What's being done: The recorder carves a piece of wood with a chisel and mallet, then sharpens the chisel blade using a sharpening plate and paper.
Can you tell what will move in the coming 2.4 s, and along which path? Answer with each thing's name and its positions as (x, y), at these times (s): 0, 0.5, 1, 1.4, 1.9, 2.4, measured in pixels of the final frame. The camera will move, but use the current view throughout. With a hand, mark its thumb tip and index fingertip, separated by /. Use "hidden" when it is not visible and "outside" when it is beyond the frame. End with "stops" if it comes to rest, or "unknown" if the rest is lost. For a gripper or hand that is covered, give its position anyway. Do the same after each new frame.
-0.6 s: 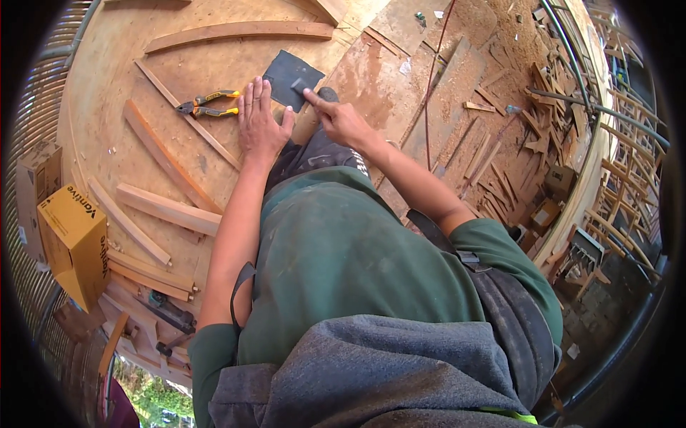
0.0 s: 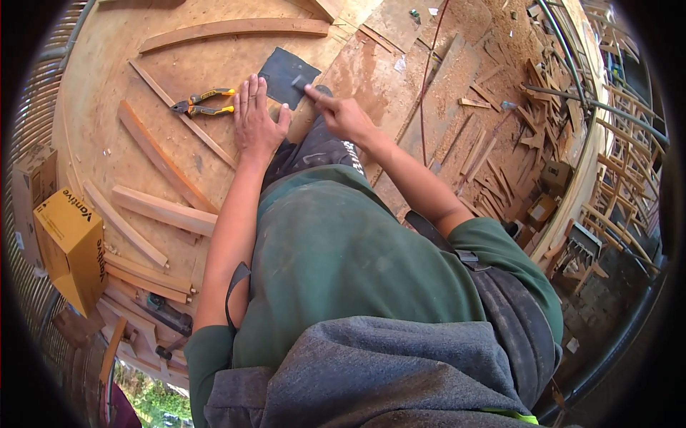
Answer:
metal chisel: (302, 85) (307, 81) (307, 82) (310, 80) (314, 77) (302, 92)
right hand: (320, 115)/(302, 95) (323, 112)/(307, 91) stops

